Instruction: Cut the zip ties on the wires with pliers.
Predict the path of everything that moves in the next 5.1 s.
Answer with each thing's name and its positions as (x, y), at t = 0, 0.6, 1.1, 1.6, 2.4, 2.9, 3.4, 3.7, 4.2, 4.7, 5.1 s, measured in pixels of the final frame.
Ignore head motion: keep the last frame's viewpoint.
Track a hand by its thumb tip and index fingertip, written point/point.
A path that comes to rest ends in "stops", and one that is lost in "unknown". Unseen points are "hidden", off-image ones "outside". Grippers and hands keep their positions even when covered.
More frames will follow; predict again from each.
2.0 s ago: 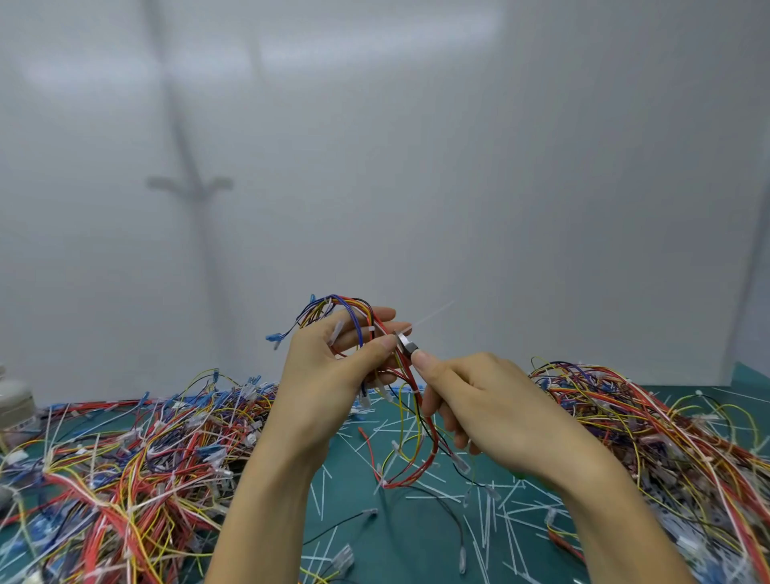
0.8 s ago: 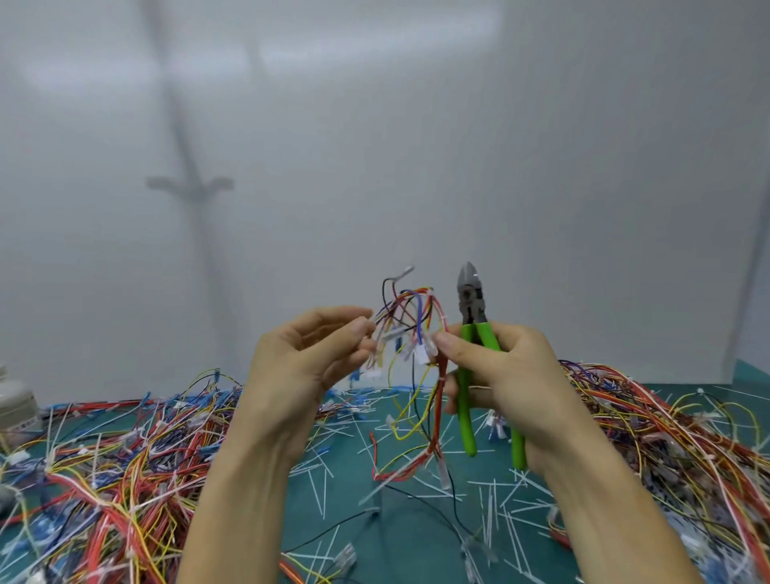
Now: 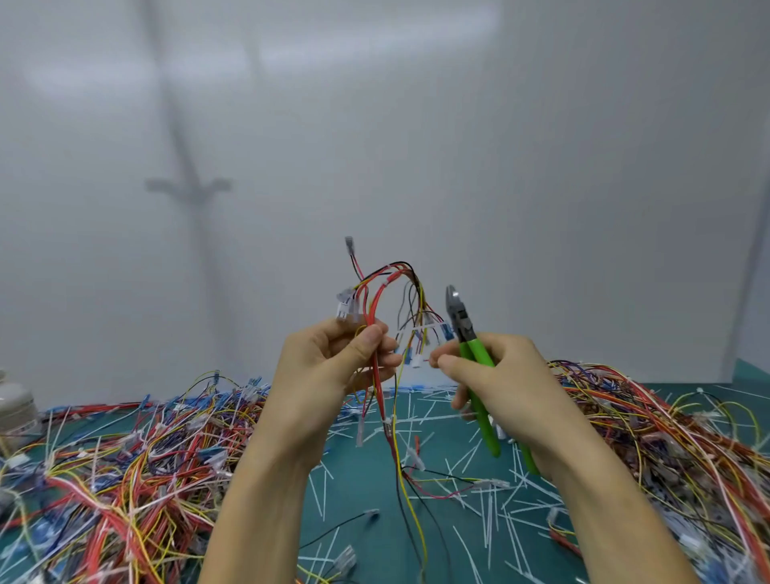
green-handled cutting pliers: (475, 353) (449, 357) (434, 414) (397, 341) (405, 321) (452, 364) (444, 349) (476, 333) (474, 333) (483, 335) (448, 351)
multicolored wire harness: (373, 325) (377, 331) (369, 331) (373, 327) (362, 329) (360, 319) (359, 321) (337, 328) (373, 346) (326, 358) (319, 360)
left hand: (378, 331)/(387, 331) (382, 330)/(391, 327) (373, 319)/(377, 315) (377, 318)/(383, 312) (367, 322)/(370, 314) (364, 320)/(375, 314) (365, 320)/(370, 317) (367, 328)/(343, 335) (455, 388)/(393, 348) (392, 351)/(341, 342) (375, 360)/(336, 348)
right hand: (439, 356)/(433, 360) (443, 305)/(419, 368) (400, 344)/(406, 417) (398, 339)/(408, 411) (404, 324)/(406, 385) (405, 374)/(413, 366) (389, 364)/(402, 360) (413, 345)/(430, 336) (415, 338)/(430, 338) (456, 304)/(439, 309) (422, 327)/(413, 361)

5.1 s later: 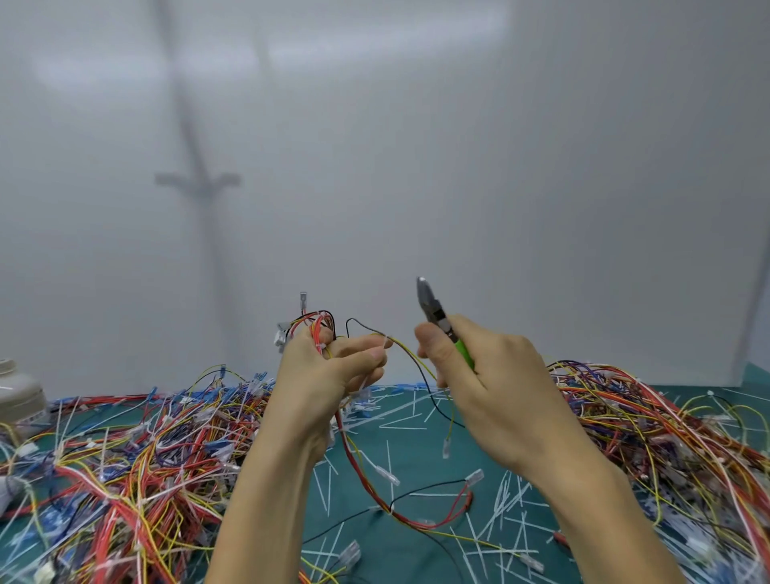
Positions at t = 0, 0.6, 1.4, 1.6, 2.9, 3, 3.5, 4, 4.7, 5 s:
green-handled cutting pliers: (460, 348) (408, 358) (412, 357) (411, 358) (454, 362) (463, 356) (476, 347) (418, 361) (407, 358) (408, 356)
multicolored wire harness: (327, 355) (333, 354) (338, 353) (338, 352) (390, 389) (397, 380) (394, 373) (386, 357) (394, 355) (394, 353)
left hand: (384, 356)/(345, 343) (391, 354)/(344, 337) (396, 356)/(349, 338) (394, 357)/(351, 339) (418, 348)/(395, 345) (415, 372)/(390, 338) (406, 364)/(374, 306) (385, 333)/(356, 311) (390, 335)/(362, 307) (394, 334)/(367, 310)
right hand: (434, 323)/(423, 358) (408, 362)/(448, 412) (413, 359)/(455, 405) (413, 362)/(455, 403) (400, 388)/(422, 368) (413, 375)/(429, 356) (426, 331)/(443, 339) (423, 356)/(450, 412) (410, 353)/(440, 407) (410, 349)/(438, 406)

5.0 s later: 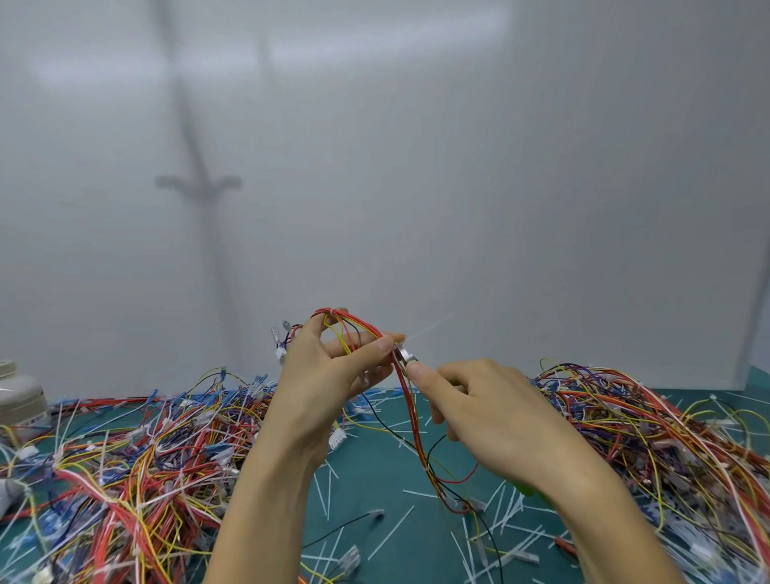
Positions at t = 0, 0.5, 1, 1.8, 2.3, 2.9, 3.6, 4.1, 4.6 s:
green-handled cutting pliers: (408, 360) (404, 362) (442, 422) (467, 370) (472, 368) (490, 341) (507, 331) (552, 267) (486, 385)
multicolored wire harness: (393, 356) (391, 359) (392, 359) (397, 364) (409, 359) (439, 371) (409, 350) (395, 356) (379, 368)
left hand: (394, 337)/(367, 313) (388, 341)/(371, 324) (390, 340)/(373, 325) (370, 316)/(378, 328) (374, 326)/(371, 299) (393, 351)/(385, 367) (406, 377)/(413, 378) (385, 372)/(388, 367) (381, 353)/(384, 345)
right hand: (409, 352)/(438, 410) (404, 353)/(442, 412) (406, 349)/(433, 420) (414, 353)/(432, 379) (421, 359)/(414, 356) (439, 338)/(444, 348) (492, 287)/(469, 326) (590, 252)/(513, 262) (469, 326)/(457, 390)

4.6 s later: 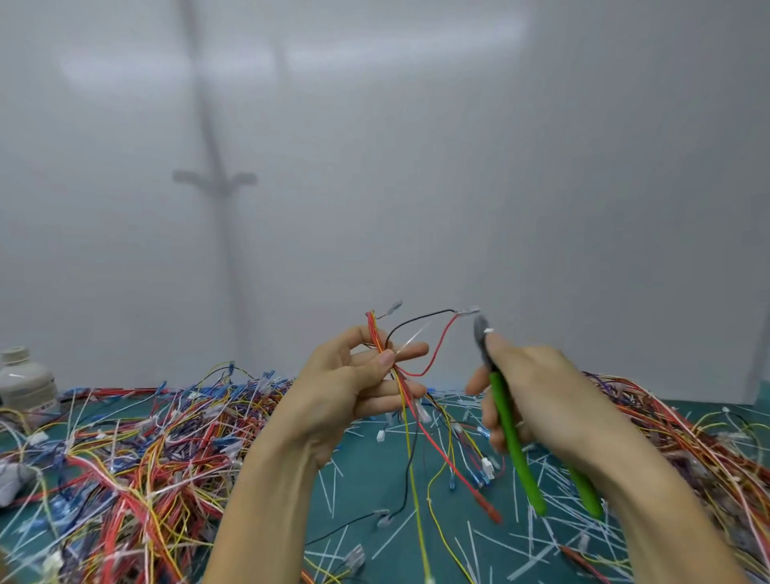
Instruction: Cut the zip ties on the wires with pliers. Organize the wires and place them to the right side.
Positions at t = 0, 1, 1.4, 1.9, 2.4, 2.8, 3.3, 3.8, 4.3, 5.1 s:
green-handled cutting pliers: (499, 388) (469, 422) (464, 421) (469, 422) (472, 406) (522, 361) (487, 395) (537, 501) (523, 531) (521, 507)
multicolored wire harness: (391, 367) (410, 362) (409, 362) (410, 362) (399, 360) (391, 375) (374, 407) (370, 425) (371, 417) (467, 434)
left hand: (394, 353)/(397, 344) (416, 354)/(413, 341) (414, 355)/(415, 343) (415, 354)/(414, 342) (406, 350)/(403, 337) (392, 348)/(394, 343) (365, 393)/(378, 367) (380, 341)/(382, 351) (364, 337)/(390, 340) (370, 436)/(416, 454)
right hand: (483, 328)/(469, 392) (432, 369)/(442, 433) (431, 366)/(436, 430) (426, 361)/(441, 432) (439, 344)/(441, 415) (523, 298)/(485, 342) (483, 391)/(494, 410) (483, 459)/(507, 437) (497, 478)/(516, 444) (453, 371)/(443, 352)

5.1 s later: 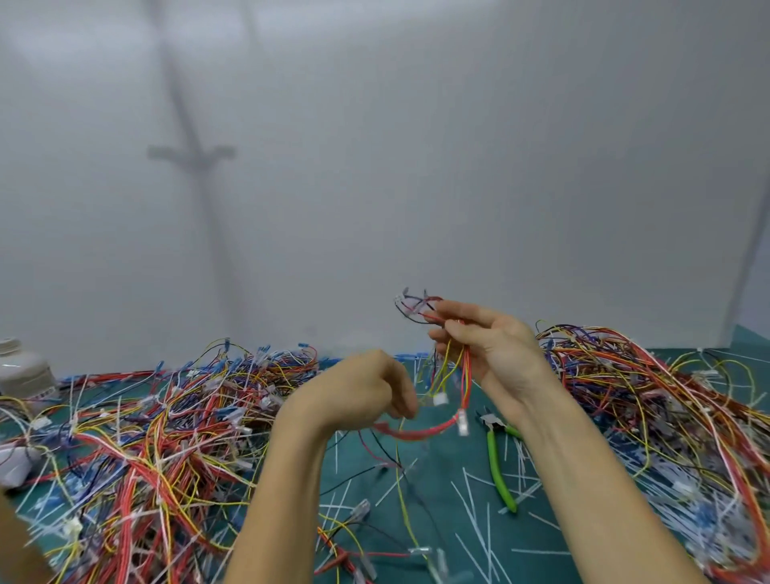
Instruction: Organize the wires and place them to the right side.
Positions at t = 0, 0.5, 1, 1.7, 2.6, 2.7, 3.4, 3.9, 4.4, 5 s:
multicolored wire harness: (457, 385) (415, 338) (417, 334) (474, 316) (572, 293) (564, 293) (511, 307) (441, 316) (369, 288) (316, 270)
left hand: (366, 394)/(410, 408) (383, 308)/(391, 303) (418, 302)/(427, 298) (401, 282)/(407, 271) (362, 359)/(351, 382) (361, 360)/(346, 384) (415, 345)/(403, 335) (472, 311)/(448, 315) (365, 255)/(384, 257) (312, 247)/(329, 253)
right hand: (442, 329)/(432, 311) (441, 377)/(431, 388) (432, 271)/(423, 288) (465, 263)/(453, 269) (555, 208)/(534, 228) (544, 210)/(525, 230) (483, 245)/(475, 242) (426, 255)/(429, 274) (408, 326)/(398, 294) (444, 271)/(434, 283)

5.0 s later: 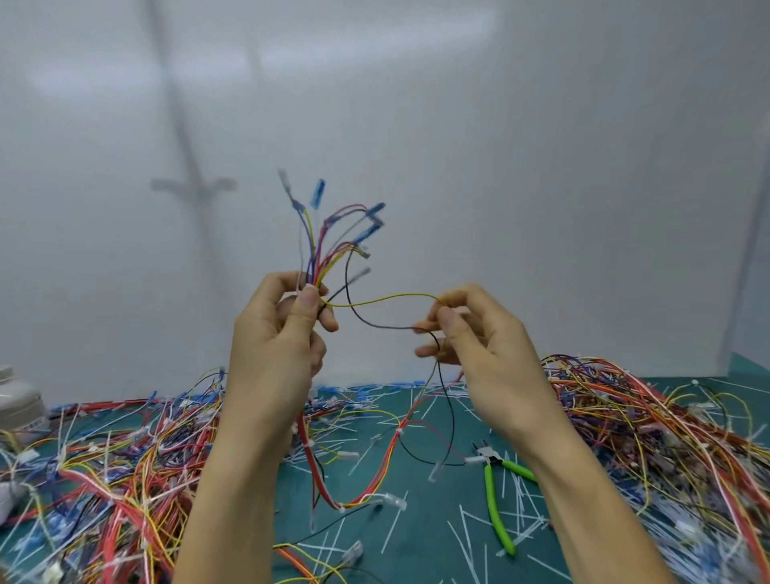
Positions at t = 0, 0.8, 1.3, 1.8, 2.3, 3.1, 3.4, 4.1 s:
multicolored wire harness: (310, 307) (267, 273) (303, 281) (299, 285) (302, 287) (325, 298) (369, 318) (349, 324)
left hand: (307, 285)/(323, 291) (248, 249)/(275, 253) (289, 262)/(314, 270) (285, 262)/(308, 269) (288, 271)/(309, 275) (311, 281)/(328, 282) (368, 301)/(373, 297) (345, 308)/(355, 299)
right hand: (437, 307)/(426, 320) (427, 402)/(437, 424) (433, 426)/(439, 443) (430, 415)/(422, 420) (400, 444)/(401, 446) (440, 388)/(450, 397) (409, 376)/(423, 348) (435, 336)/(420, 333)

